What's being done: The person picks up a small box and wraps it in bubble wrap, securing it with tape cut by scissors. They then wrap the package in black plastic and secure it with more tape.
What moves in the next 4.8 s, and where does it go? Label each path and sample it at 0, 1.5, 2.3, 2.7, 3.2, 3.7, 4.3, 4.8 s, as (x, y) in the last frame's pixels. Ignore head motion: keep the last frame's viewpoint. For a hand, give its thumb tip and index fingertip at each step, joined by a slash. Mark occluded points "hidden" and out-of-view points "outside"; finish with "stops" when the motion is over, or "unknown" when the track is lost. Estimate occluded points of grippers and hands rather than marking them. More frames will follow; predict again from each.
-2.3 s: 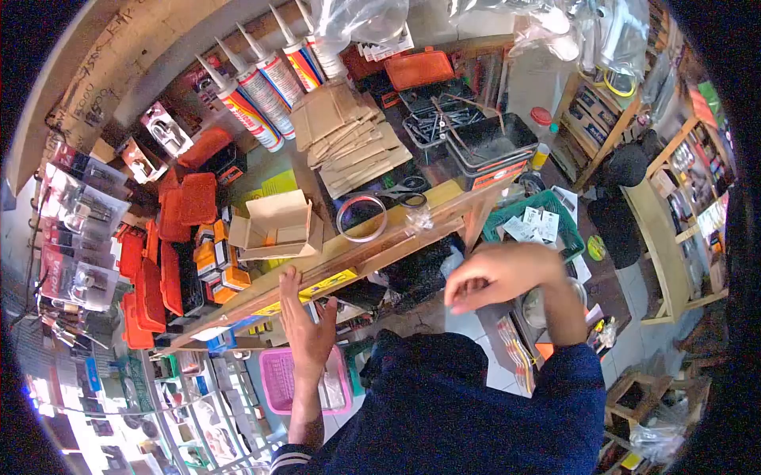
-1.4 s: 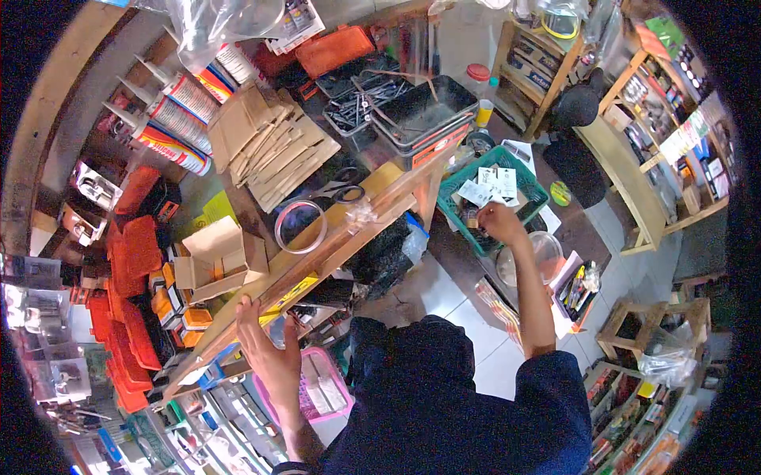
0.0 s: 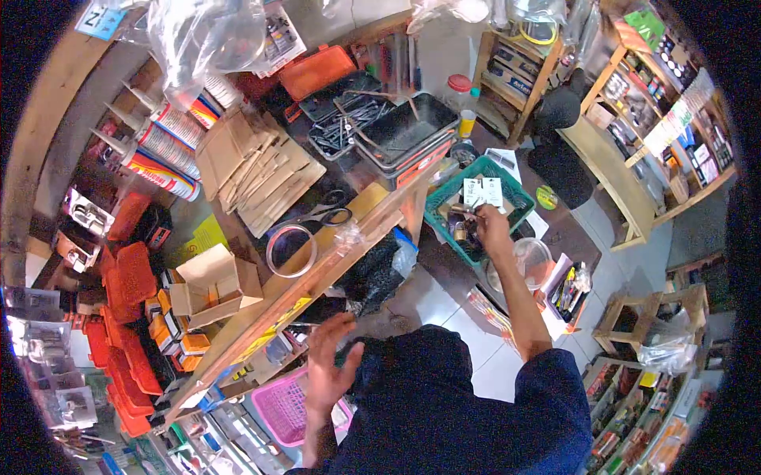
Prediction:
small cardboard box: (216, 286) (216, 286) (209, 303) (217, 301) (218, 299) (216, 310) (215, 313) (213, 315)
small blue blister pack: (471, 221) (437, 272) (186, 301) (218, 306) hidden hidden hidden hidden
left hand: (361, 346)/(353, 325) (373, 345)/(370, 331) (215, 350)/(190, 335) (225, 336)/(215, 329) (214, 324)/(185, 319) (217, 325)/(166, 326) (205, 327)/(193, 324) (194, 325)/(192, 326)
right hand: (480, 219)/(481, 215) (431, 262)/(429, 259) (200, 284)/(193, 272) (222, 284)/(213, 284) (230, 294)/(206, 272) (226, 295)/(216, 273) stops

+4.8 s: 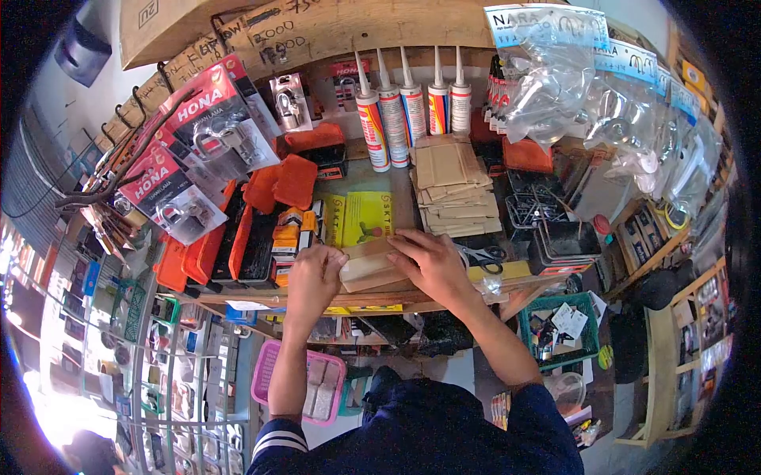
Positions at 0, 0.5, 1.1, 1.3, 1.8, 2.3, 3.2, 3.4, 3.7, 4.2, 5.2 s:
small cardboard box: (371, 264) (371, 263) (385, 256) stops
roll of clear tape: (459, 258) (459, 258) (459, 258) (445, 265) (437, 318) (442, 345) (437, 364) (435, 367) (435, 370) (438, 375) (444, 383)
left hand: (341, 258)/(335, 257) (342, 256)/(336, 257) (378, 290)/(375, 247) (381, 285)/(378, 245) (418, 331)/(416, 292) (425, 354)/(434, 325) (419, 369)/(424, 346) (420, 373)/(428, 349) (420, 378)/(430, 353) (421, 382)/(428, 356) (425, 390)/(434, 365)
right hand: (395, 260)/(393, 240) (395, 253)/(393, 243) (458, 249)/(460, 227) (446, 285)/(444, 269) (444, 354)/(430, 345) (451, 358)/(446, 339) (450, 367)/(461, 365) (451, 366)/(463, 364) (451, 372)/(461, 371) (455, 393)/(466, 391) (456, 395)/(470, 404)

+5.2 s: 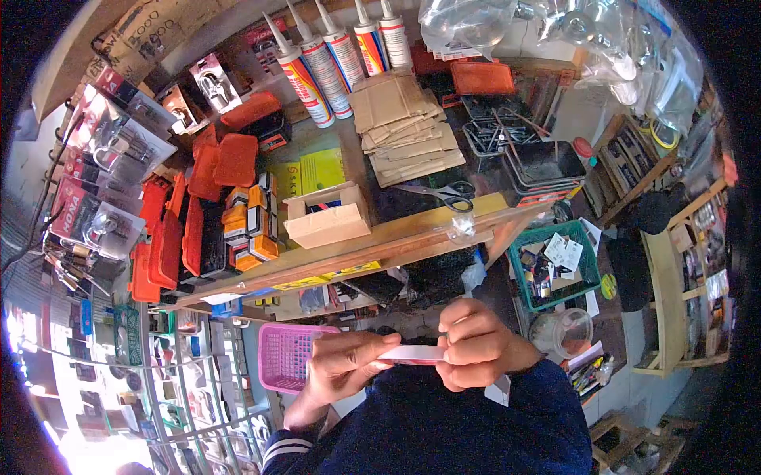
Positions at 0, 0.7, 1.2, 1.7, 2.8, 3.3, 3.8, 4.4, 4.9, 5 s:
roll of clear tape: (413, 354) (410, 358) (420, 363) (430, 364) (427, 339) (435, 340) (412, 360) (415, 389) (397, 387) (396, 390)
left hand: (394, 364)/(394, 335) (392, 367)/(394, 337) (396, 372)/(399, 343) (404, 373)/(409, 344) (411, 336)/(410, 291) (451, 351)/(439, 307) (424, 359)/(424, 340) (426, 384)/(430, 367) (400, 371)/(405, 361) (402, 374)/(409, 365)
right hand: (430, 366)/(445, 377) (427, 375)/(437, 379) (433, 376)/(455, 380) (444, 375)/(463, 383) (450, 323)/(453, 317) (450, 326)/(453, 318) (431, 335)/(439, 320) (430, 374)/(431, 353) (474, 221)/(461, 197) (471, 196)/(461, 175)

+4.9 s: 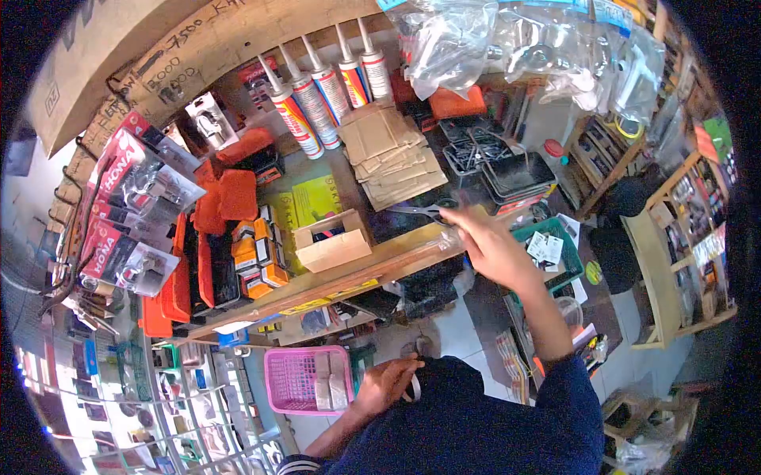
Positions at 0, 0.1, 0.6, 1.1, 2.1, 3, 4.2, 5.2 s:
roll of clear tape: (411, 386) (412, 388) (402, 386) (396, 373) (399, 370) (368, 353) (359, 341) (361, 349)
black-handled scissors: (428, 211) (430, 212) (430, 206) (455, 289) (425, 357) (420, 216) stops
left hand: (412, 371)/(415, 362) (415, 373)/(420, 364) (405, 369)/(406, 364) (357, 352)/(407, 361) (324, 332)/(405, 353) (388, 381)/(294, 312) (388, 372)/(302, 347) (376, 402)/(303, 353)
right hand: (461, 232)/(448, 214) (456, 212)/(446, 195) (453, 206)/(446, 200) (471, 325)/(451, 270) (453, 379)/(416, 321) (441, 215)/(434, 207) (374, 363)/(371, 344) (367, 369)/(369, 357)

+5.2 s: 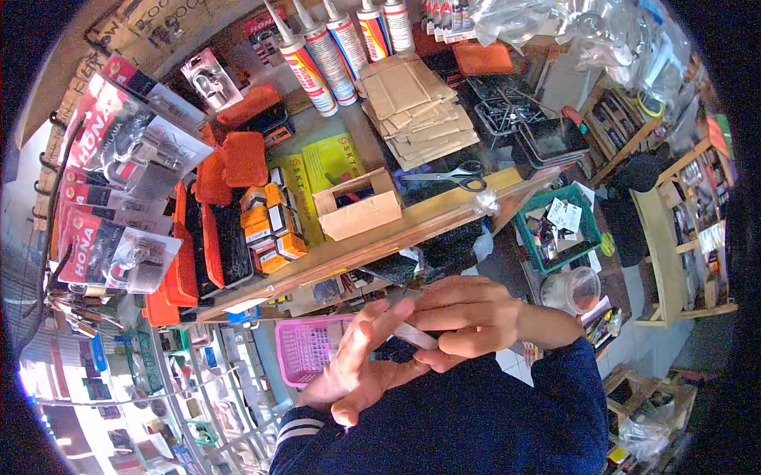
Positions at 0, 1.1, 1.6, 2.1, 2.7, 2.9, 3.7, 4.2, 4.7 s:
roll of clear tape: (414, 334) (411, 331) (411, 334) (416, 333) (421, 328) (425, 332) (391, 326) (406, 319) (425, 223)
left hand: (423, 388)/(355, 349) (364, 358)/(296, 328) (423, 352)/(346, 329) (430, 361)/(372, 310) (444, 349)/(365, 340) (445, 349)/(374, 348) (430, 334)/(295, 365) (440, 334)/(297, 331) (440, 330)/(364, 271)
right hand: (418, 354)/(427, 344) (420, 356)/(427, 337) (422, 359)/(429, 340) (447, 355)/(446, 353) (451, 344)/(467, 341) (454, 352)/(473, 355) (470, 372)/(493, 395) (458, 330)/(457, 321) (442, 255)/(436, 242)

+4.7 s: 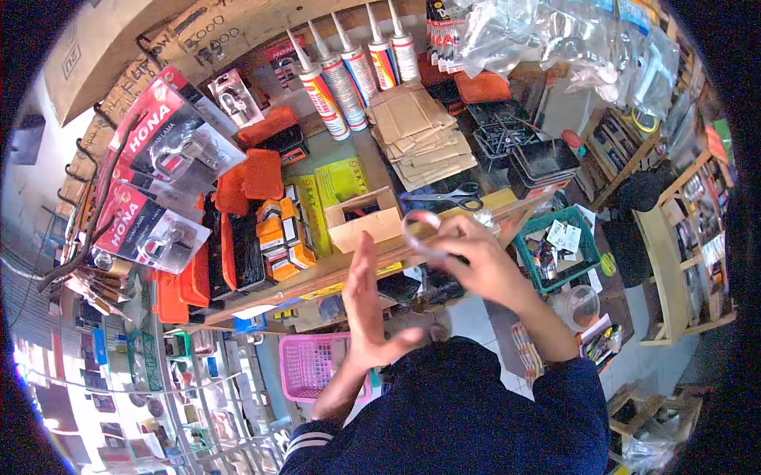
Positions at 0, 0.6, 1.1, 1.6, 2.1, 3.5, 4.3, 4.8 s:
small cardboard box: (364, 221) (364, 221) (364, 221) (365, 216) (360, 218) (348, 226) stops
roll of clear tape: (423, 234) (435, 213) (435, 213) (435, 213) (435, 213) (435, 213) hidden hidden
strip of clear tape: hidden (380, 260) (415, 257) (428, 233) (393, 183) (289, 193) hidden hidden
left hand: (434, 328)/(366, 267) (367, 311)/(384, 252) (434, 306)/(408, 244) (398, 223)/(375, 186) (393, 232)/(378, 202) (383, 240)/(367, 218) stops
right hand: (438, 263)/(433, 251) (438, 258)/(434, 232) (425, 263)/(434, 238) (441, 235)/(445, 213) (406, 189)/(404, 176) (315, 217)/(292, 198) (314, 221)/(284, 194) (313, 225)/(275, 185)

